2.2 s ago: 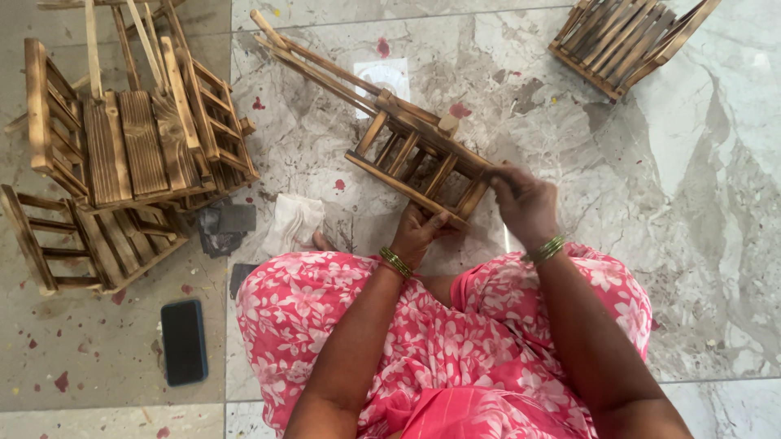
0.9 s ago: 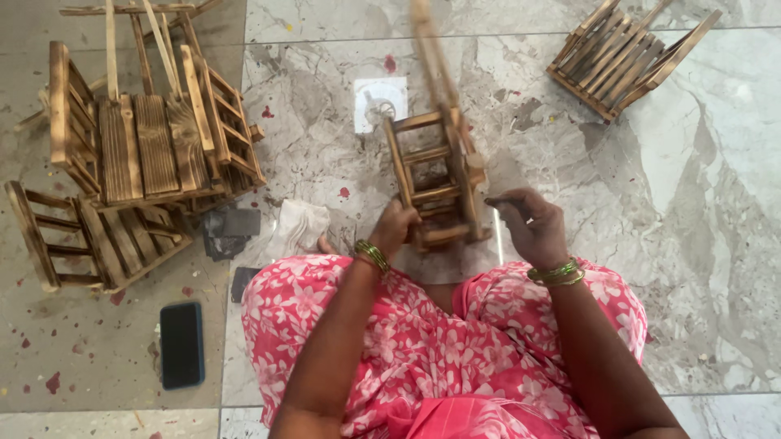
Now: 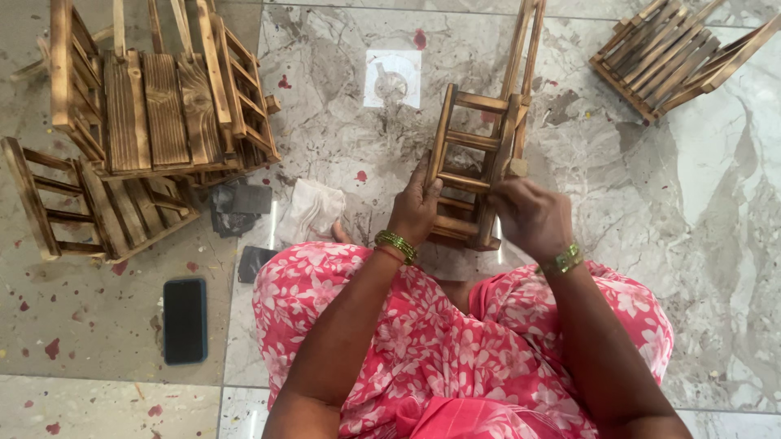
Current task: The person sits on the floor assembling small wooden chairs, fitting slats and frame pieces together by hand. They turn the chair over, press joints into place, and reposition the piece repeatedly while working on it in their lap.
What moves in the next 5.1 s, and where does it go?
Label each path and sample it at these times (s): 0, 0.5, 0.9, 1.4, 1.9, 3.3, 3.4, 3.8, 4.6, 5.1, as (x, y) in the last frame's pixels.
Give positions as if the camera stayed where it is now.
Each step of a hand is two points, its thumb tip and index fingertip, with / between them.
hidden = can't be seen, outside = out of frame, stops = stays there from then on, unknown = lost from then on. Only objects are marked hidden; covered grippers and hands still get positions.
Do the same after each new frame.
small wooden cart frame with rails and long poles: (486, 156) (469, 155) (469, 155) (461, 154) (455, 152) (455, 154) (454, 153) (455, 152) (456, 153) (452, 148)
small dark sandpaper piece: (495, 196) (481, 207) (440, 193) (436, 206) (442, 198) (436, 229) (437, 231) (435, 221) stops
left hand: (438, 182)/(427, 153) (482, 220)/(478, 184) (446, 192)/(450, 181) (445, 210)/(448, 190) (433, 195)/(434, 185) (433, 245)/(444, 219) (423, 244)/(444, 218) (422, 243)/(438, 222) (428, 250)/(442, 222) (424, 250)/(441, 222)
right hand: (491, 199)/(494, 194) (485, 215)/(490, 204) (461, 253)/(476, 217) (447, 239)/(458, 219) (447, 240)/(457, 218) (441, 244)/(456, 230) (441, 245)/(456, 229) (442, 244)/(457, 228) (446, 241)/(458, 228) (443, 232)/(464, 195)

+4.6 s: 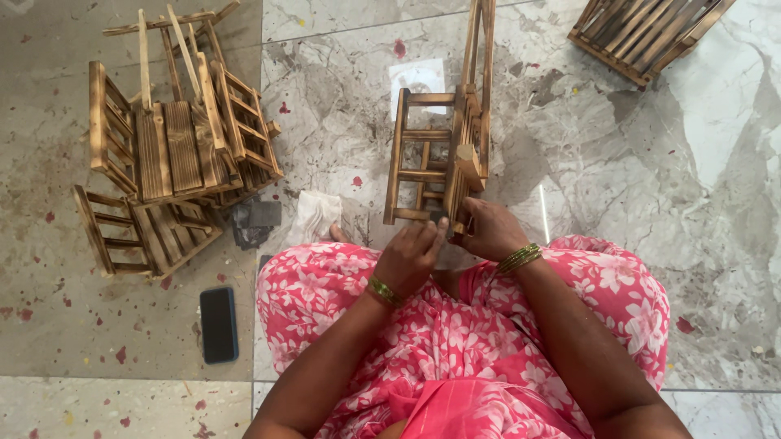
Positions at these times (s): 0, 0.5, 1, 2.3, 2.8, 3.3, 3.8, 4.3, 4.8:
small dark sandpaper piece: (437, 219) (435, 216) (437, 213) (444, 213) (445, 207) (446, 193) (451, 194) (452, 169) (453, 147)
left hand: (434, 245)/(444, 216) (430, 245)/(442, 216) (434, 239)/(442, 210) (444, 240)/(450, 209) (444, 234)/(452, 206) (447, 213)/(453, 193) (451, 217)/(457, 197) (448, 158)/(452, 141) (451, 168)/(449, 161)
right hand: (454, 235)/(466, 221) (453, 227)/(470, 188) (451, 229)/(473, 174) (459, 227)/(476, 164) stops

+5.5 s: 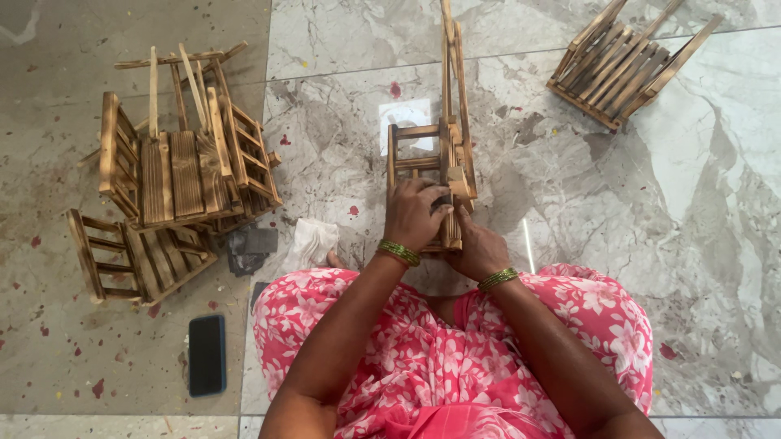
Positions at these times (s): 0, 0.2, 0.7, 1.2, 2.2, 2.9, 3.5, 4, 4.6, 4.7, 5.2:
small dark sandpaper piece: (442, 199) (432, 185) (436, 190) (436, 184) (440, 184) (439, 195) (445, 196) (438, 195) (426, 166) (426, 166) (431, 161)
left hand: (450, 209)/(444, 191) (443, 194)/(434, 178) (439, 205)/(438, 192) (438, 197)/(441, 186) (444, 194)/(442, 185) (443, 212)/(429, 213) (448, 210)/(445, 203) (448, 209)/(444, 200) (432, 188)/(432, 170) (432, 188)/(432, 171) (435, 180)/(439, 165)

